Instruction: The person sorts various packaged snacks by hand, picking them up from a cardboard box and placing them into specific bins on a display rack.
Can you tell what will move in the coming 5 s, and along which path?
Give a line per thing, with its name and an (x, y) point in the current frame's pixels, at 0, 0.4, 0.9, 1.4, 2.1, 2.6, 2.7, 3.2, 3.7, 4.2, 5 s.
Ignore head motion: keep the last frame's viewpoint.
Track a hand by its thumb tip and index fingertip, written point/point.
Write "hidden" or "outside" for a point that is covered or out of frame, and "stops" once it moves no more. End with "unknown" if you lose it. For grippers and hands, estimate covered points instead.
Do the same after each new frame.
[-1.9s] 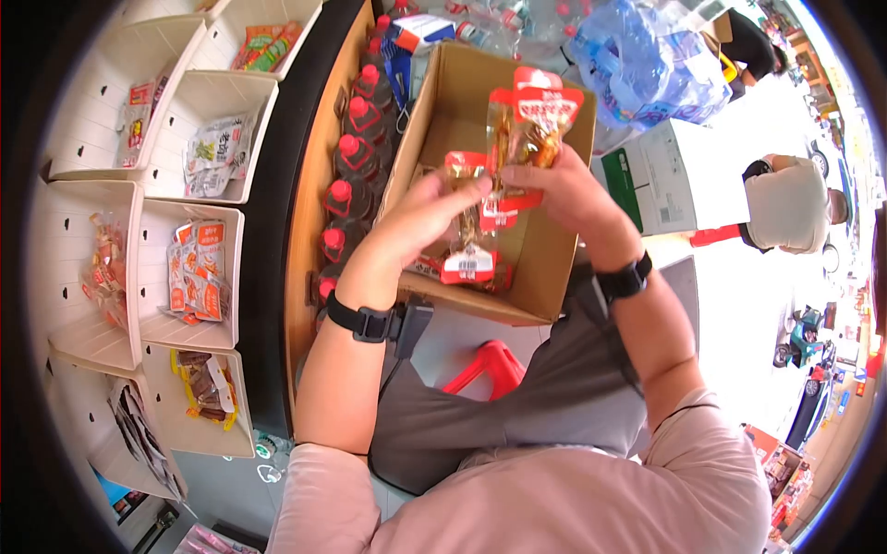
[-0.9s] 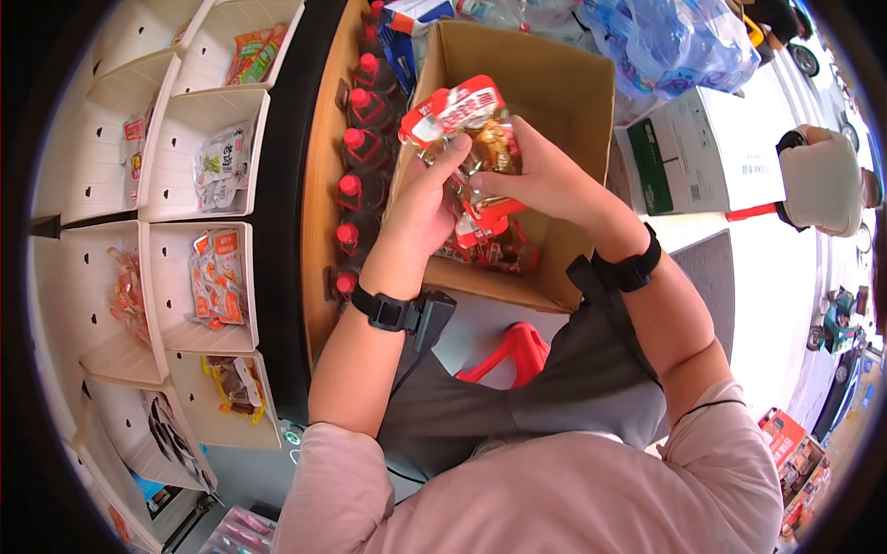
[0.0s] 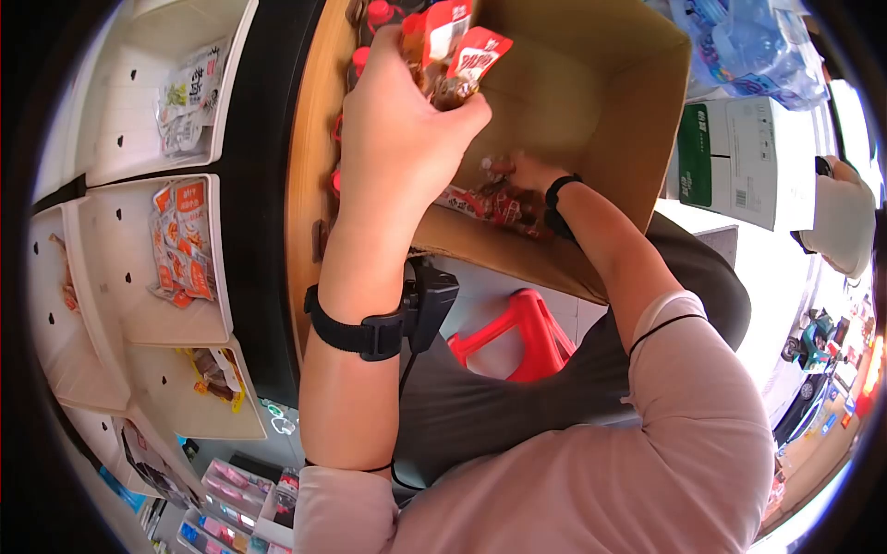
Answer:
bunch of red snack packets: (452, 55) (471, 69) (480, 87) (491, 91) (496, 90) (485, 70) (479, 67) (459, 58) (588, 111) (598, 114) (593, 128)
left hand: (475, 90)/(440, 43) (497, 91)/(463, 41) (504, 95)/(475, 51) (508, 100)/(479, 61) (508, 107)/(476, 71) (498, 117)/(461, 53) (489, 118)/(451, 53) (512, 97)/(461, 20) (521, 35)/(523, 16) (632, 117)/(594, 49) (605, 102)/(592, 61)
right hand: (512, 186)/(498, 171) (516, 214)/(494, 180) (523, 216)/(516, 198) (512, 237)/(503, 214) (512, 232)/(515, 214) (566, 191)/(556, 175) (576, 188)/(565, 166) (643, 182)/(616, 133) (646, 113)/(603, 69) (612, 88)/(610, 45) (752, 59)/(659, 20)

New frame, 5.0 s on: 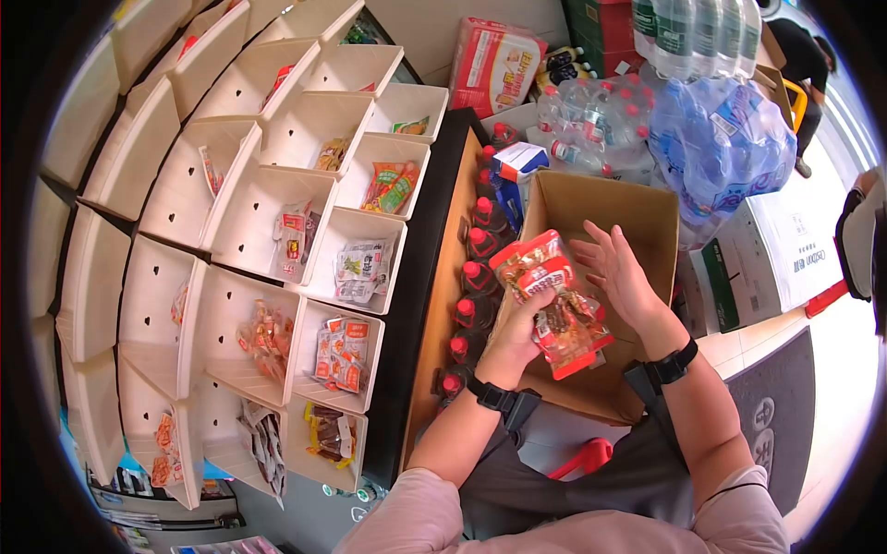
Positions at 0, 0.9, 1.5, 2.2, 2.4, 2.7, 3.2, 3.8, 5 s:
bunch of red snack packets: (553, 302) (309, 20) hidden hidden hidden hidden hidden hidden (248, 93)
long white snack packet: (582, 330) (582, 330) (582, 330) (582, 330) (582, 330) (575, 311) (575, 322) (569, 287) (386, 481)
small clear snack packet with white label: hidden hidden hidden (593, 305) (593, 305) (593, 305) (596, 324) (603, 368) (544, 354)
left hand: (551, 289)/(553, 269) (302, 40)/outside (389, 78)/(392, 57) (539, 326)/(543, 315) (526, 336)/(531, 325) (524, 345)/(526, 337) (544, 356)/(544, 345) (596, 324)/(589, 292) (353, 485)/(381, 468)
right hand: (616, 229)/(587, 228) (593, 240)/(577, 247) (588, 242)/(581, 242) (591, 316)/(602, 310) (587, 334)/(603, 323) (583, 334)/(592, 322) (597, 327)/(600, 316) (577, 347)/(573, 315) (549, 349)/(534, 344)

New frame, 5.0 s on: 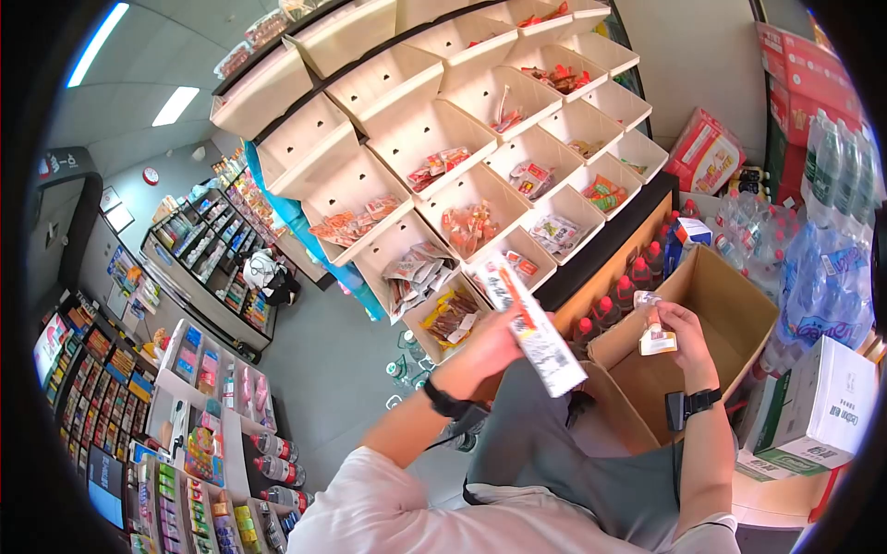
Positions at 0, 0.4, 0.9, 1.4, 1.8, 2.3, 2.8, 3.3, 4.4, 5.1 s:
long white snack packet: (528, 323) (420, 264) (422, 264) (423, 278) stops
small clear snack packet with white label: (654, 325) (655, 327) (652, 326) (625, 330) (581, 297) hidden hidden hidden hidden hidden
left hand: (518, 301)/(540, 306) (393, 256)/(404, 258) (431, 283)/(423, 269) (560, 334)/(565, 340) (575, 307)/(579, 312) (557, 301)/(568, 313) (612, 290)/(620, 297) (658, 312)/(661, 315) (653, 307)/(662, 307) (653, 309)/(661, 308)
right hand: (664, 310)/(657, 305) (668, 315)/(662, 309) (666, 316)/(659, 307) (641, 328)/(637, 314) (641, 330)/(633, 310) (645, 330)/(639, 313) (660, 316)/(661, 306) (665, 323)/(670, 311) stops

